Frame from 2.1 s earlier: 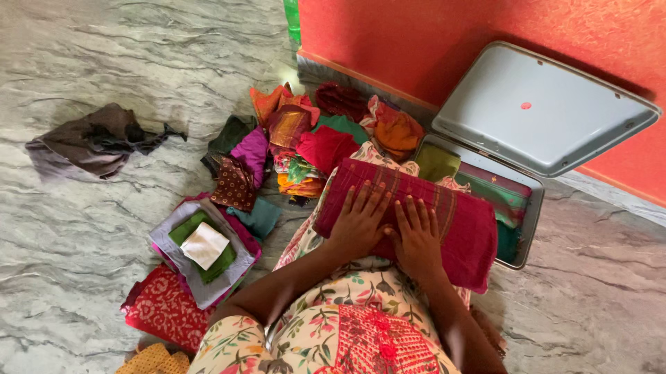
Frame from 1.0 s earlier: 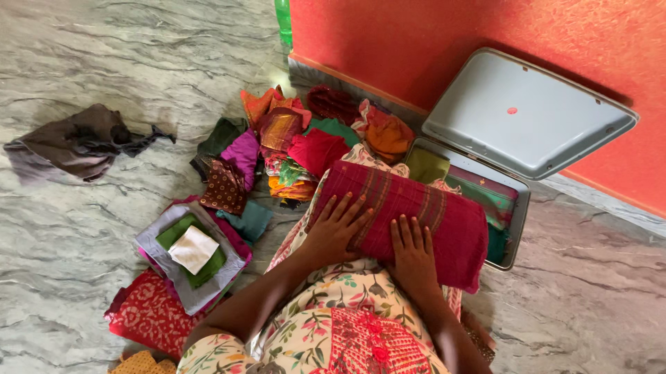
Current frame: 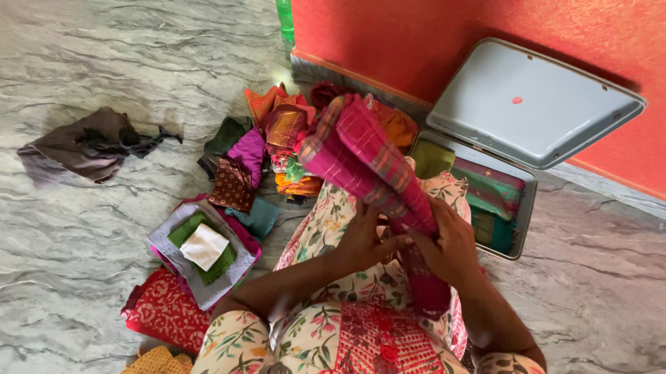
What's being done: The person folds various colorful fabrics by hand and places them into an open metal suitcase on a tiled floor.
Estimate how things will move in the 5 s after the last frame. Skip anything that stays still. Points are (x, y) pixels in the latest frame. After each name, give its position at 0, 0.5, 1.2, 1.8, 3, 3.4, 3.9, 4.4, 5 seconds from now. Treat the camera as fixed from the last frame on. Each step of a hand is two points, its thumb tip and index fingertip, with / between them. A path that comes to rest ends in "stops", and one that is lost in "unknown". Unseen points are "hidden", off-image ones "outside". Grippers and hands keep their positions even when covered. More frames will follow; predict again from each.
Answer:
magenta saree with gold stripes: (387, 187) (434, 181) (407, 210) (400, 214) (405, 204) (407, 193) (409, 186) (406, 195) (400, 207)
left hand: (410, 238)/(397, 194) (405, 222)/(440, 168) (413, 243)/(439, 217) (391, 252)/(415, 238) (418, 193)/(425, 188) (423, 156)/(433, 152) (426, 144)/(442, 138) (428, 167)/(441, 160) (396, 234)/(416, 221)
right hand: (412, 229)/(426, 193) (416, 211)/(426, 189) (417, 244)/(427, 221) (457, 258)/(466, 236) (403, 243)/(415, 214) (399, 240)/(412, 213) (403, 235)/(419, 214) (395, 191)/(404, 178) (401, 226)/(402, 210)

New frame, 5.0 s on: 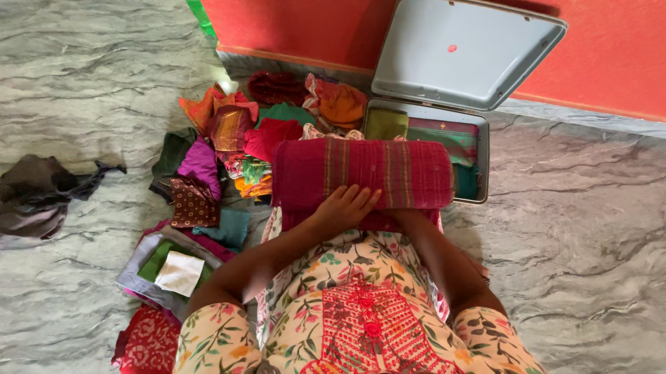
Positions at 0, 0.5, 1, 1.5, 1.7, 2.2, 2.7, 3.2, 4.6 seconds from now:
magenta saree with gold stripes: (362, 179) (364, 188) (359, 190) (355, 190) (359, 190) (361, 176) (360, 211) (359, 208) (357, 197)
left hand: (362, 207)/(378, 190) (364, 225)/(378, 209) (362, 231)/(371, 207) (355, 223)/(365, 205) (347, 224)/(357, 199) (315, 196)/(320, 178) (324, 170)/(325, 165) (320, 154)/(317, 156) (355, 180)/(353, 157)
right hand: (369, 197)/(367, 181) (419, 186)/(419, 166) (464, 197)/(475, 188) (391, 223)/(385, 199) (400, 224)/(396, 199) (423, 194)/(421, 180) (415, 173)/(413, 170) (411, 162)/(414, 161) (381, 181)/(385, 161)

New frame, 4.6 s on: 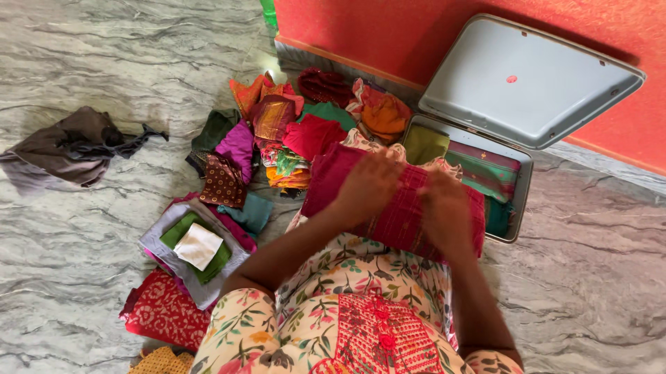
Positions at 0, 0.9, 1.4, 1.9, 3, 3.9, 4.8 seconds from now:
left hand: (398, 185)/(400, 162) (353, 186)/(342, 156) (398, 198)/(401, 172) (386, 200)/(383, 172) (393, 201)/(391, 173) (400, 205)/(409, 183) (430, 188)/(426, 161)
right hand: (424, 192)/(431, 173) (456, 203)/(470, 187) (406, 199)/(414, 177) (414, 208)/(436, 187) (408, 205)/(430, 185) (410, 208)/(414, 184) (420, 232)/(418, 223)

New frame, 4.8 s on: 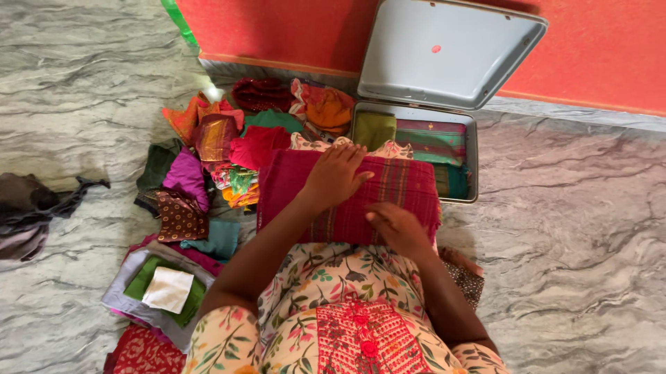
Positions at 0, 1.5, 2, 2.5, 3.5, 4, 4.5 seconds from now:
magenta saree with gold stripes: (350, 197) (338, 206) (335, 215) (330, 215) (290, 223) (292, 219) (300, 219)
left hand: (370, 172)/(362, 146) (358, 247)/(355, 229) (340, 221)/(326, 188) (311, 228)/(282, 196) (282, 236)/(244, 213) (282, 231)/(233, 215) (308, 229)/(289, 200)
right hand: (371, 217)/(369, 209) (420, 191)/(422, 185) (348, 214)/(362, 182) (368, 207)/(387, 178) (302, 221)/(301, 186) (322, 204)/(333, 167) (309, 225)/(307, 192)

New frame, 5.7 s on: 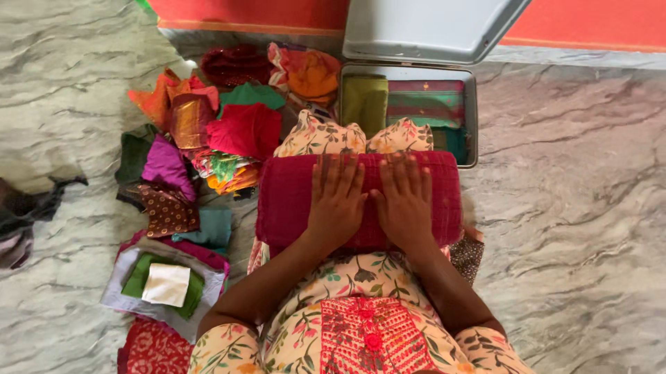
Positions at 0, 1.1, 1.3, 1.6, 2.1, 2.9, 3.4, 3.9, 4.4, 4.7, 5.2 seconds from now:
magenta saree with gold stripes: (360, 202) (355, 196) (359, 193) (358, 194) (355, 194) (347, 192) (348, 194) (344, 192) (342, 181) (346, 149) (425, 138)
left hand: (366, 196)/(359, 165) (317, 199)/(281, 168) (341, 195)/(319, 163) (361, 200)/(353, 169) (349, 230)/(333, 185) (312, 237)/(318, 217) (314, 248)/(316, 215) (278, 235)/(291, 204) (258, 190)/(273, 174) (366, 142)/(394, 114) (497, 69)/(509, 21)
right hand: (376, 190)/(385, 162) (402, 180)/(421, 155) (377, 182)/(392, 154) (361, 189)/(372, 160) (393, 187)/(418, 154) (386, 241)/(388, 195) (412, 227)/(399, 199) (424, 215)/(411, 195) (435, 209)/(427, 184) (416, 245)/(429, 162) (442, 161)/(437, 144)

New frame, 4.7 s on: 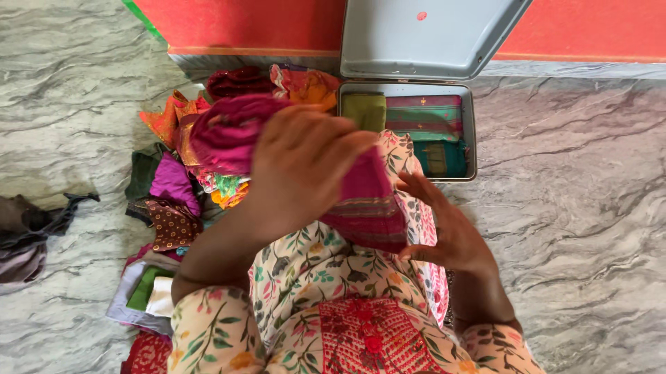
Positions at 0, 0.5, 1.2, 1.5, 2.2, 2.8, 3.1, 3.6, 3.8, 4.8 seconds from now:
magenta saree with gold stripes: (323, 166) (409, 153) (444, 115) (423, 126) (407, 133) (407, 143) stops
left hand: (342, 160)/(365, 134) (469, 89)/(477, 46) (371, 109)/(380, 120) (376, 138)/(374, 134) (365, 145)/(359, 129) (368, 153)/(357, 136) (375, 168)/(374, 145) (379, 170)/(379, 149) (379, 183)/(376, 156) (372, 203)/(383, 183)
right hand: (398, 257)/(409, 176) (428, 175)/(423, 158) (455, 127)/(455, 117) (430, 137)/(430, 126) (407, 146)/(408, 138) (443, 152)/(451, 161) (411, 156)/(436, 142) (411, 154)/(434, 141) (406, 164)/(427, 149) (401, 212)/(411, 202)

